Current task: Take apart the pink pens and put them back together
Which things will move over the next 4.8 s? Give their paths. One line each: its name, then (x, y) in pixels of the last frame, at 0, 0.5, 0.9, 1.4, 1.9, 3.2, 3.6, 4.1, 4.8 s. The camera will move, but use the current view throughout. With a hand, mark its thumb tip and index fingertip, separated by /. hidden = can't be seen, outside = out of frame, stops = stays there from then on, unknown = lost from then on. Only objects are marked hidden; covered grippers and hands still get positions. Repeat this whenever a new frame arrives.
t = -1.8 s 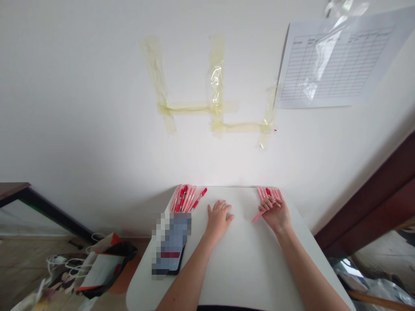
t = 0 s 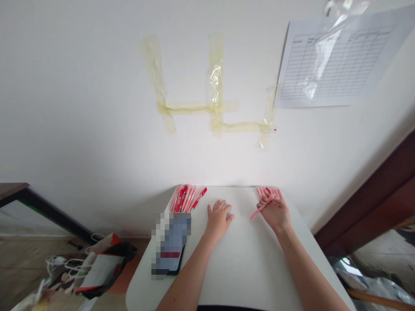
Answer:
pink pen: (262, 207) (268, 195) (256, 192) hidden hidden (257, 197) stops
red pen barrel with grip: (196, 204) (196, 204) (196, 204) (196, 204) (196, 204) hidden hidden (220, 203) (228, 215)
red pen top with clip: (204, 192) (204, 192) (204, 192) (204, 192) (204, 192) (204, 191) (205, 192) (227, 199) (240, 214)
left hand: (232, 216)/(232, 208) (232, 216)/(232, 208) (232, 216)/(232, 208) (232, 216)/(232, 207) (232, 217)/(232, 208) (200, 195)/(202, 194) (201, 192)/(202, 194) (220, 203)/(222, 203) (230, 218)/(229, 214)
right hand: (272, 198)/(269, 195) (266, 191)/(267, 187) (255, 192)/(253, 186) (259, 196)/(251, 188) (256, 197)/(250, 186) (244, 215)/(237, 208) (244, 215)/(237, 208) (246, 212)/(241, 201) (244, 214)/(240, 212)

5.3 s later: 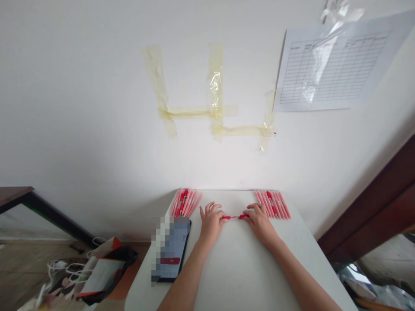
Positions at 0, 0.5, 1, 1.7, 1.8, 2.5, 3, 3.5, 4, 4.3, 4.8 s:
right hand: (246, 216)/(242, 213) (248, 214)/(244, 213) (248, 213)/(244, 212) (250, 212)/(247, 212) (250, 212)/(247, 212) (250, 211)/(248, 210) (249, 213)/(247, 212) (248, 213)/(247, 213) (248, 212)/(248, 205) (250, 212)/(249, 208) (250, 212)/(250, 208)

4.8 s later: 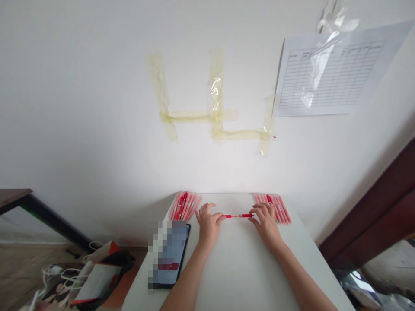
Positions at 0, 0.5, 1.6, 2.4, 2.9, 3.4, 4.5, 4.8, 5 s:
red pen top with clip: (246, 216) (246, 216) (245, 216) (247, 217) (252, 212) (257, 209) (250, 215) stops
right hand: (249, 217)/(250, 212) (249, 217)/(249, 212) (249, 217)/(249, 211) (250, 217)/(249, 217) (257, 212)/(255, 209) (263, 210)/(261, 207) (254, 214)/(252, 211) stops

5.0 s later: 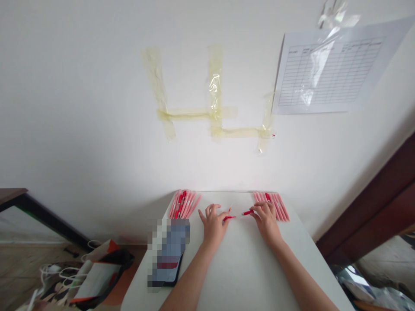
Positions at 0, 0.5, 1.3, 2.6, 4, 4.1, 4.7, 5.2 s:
right hand: (252, 212)/(250, 209) (254, 210)/(253, 207) (251, 208)/(250, 212) (242, 209)/(248, 209) (243, 215)/(241, 216) (247, 213)/(244, 214) (249, 213)/(250, 213) (250, 212)/(249, 211)

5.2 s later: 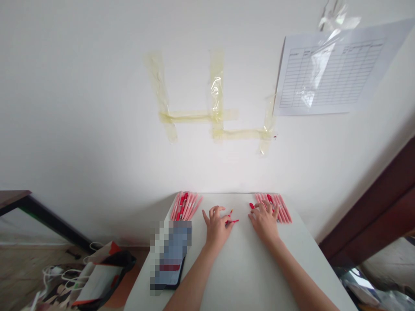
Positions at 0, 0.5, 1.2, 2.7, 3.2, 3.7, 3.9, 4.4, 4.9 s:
red ink refill: (235, 221) (233, 221) (237, 222) (231, 212) (232, 212) (233, 214) (234, 212) (237, 216) (239, 214)
left hand: (232, 223)/(232, 223) (232, 224)/(231, 223) (236, 225)/(235, 225) (227, 219)/(227, 215) (228, 220)/(227, 220) (227, 220)/(226, 221) (226, 218)/(227, 217) (226, 220)/(228, 217) (223, 218)/(225, 215)
right hand: (252, 213)/(251, 213) (252, 213)/(251, 212) (244, 219)/(240, 220) (240, 220)/(240, 218) (246, 214)/(246, 212) (247, 214)/(246, 210) (248, 213)/(246, 207) (247, 215)/(245, 213) (252, 212)/(249, 211)

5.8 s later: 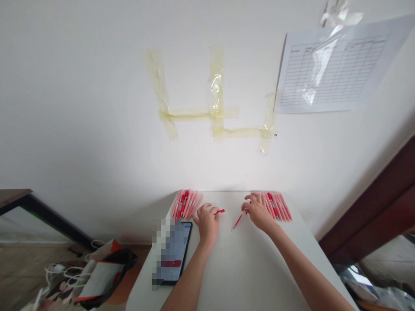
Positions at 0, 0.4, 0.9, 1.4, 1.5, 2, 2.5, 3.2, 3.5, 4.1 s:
red pen barrel with grip: (220, 212) (220, 211) (220, 211) (220, 212) (220, 212) (224, 213) (229, 217) (229, 215) (229, 215) (225, 214)
red ink refill: (238, 221) (239, 216) (238, 216) (241, 208) stops
small red pen tip: hidden hidden hidden hidden hidden (229, 214) (235, 218) (237, 217) (238, 218) (246, 212)
left hand: (218, 214)/(220, 212) (218, 215)/(220, 212) (218, 215)/(220, 212) (219, 215)/(220, 212) (219, 215)/(220, 212) (223, 216)/(224, 213) (229, 218)/(230, 217) (226, 215)/(226, 214) (225, 215)/(226, 215) (224, 216)/(223, 218)
right hand: (248, 208)/(244, 211) (243, 203)/(238, 205) (238, 211)/(242, 212) (242, 210)/(243, 210) (242, 209)/(243, 210) (240, 212)/(237, 207) (238, 219)/(234, 218) (240, 218)/(236, 217) (240, 217)/(237, 218) (245, 213)/(244, 214)

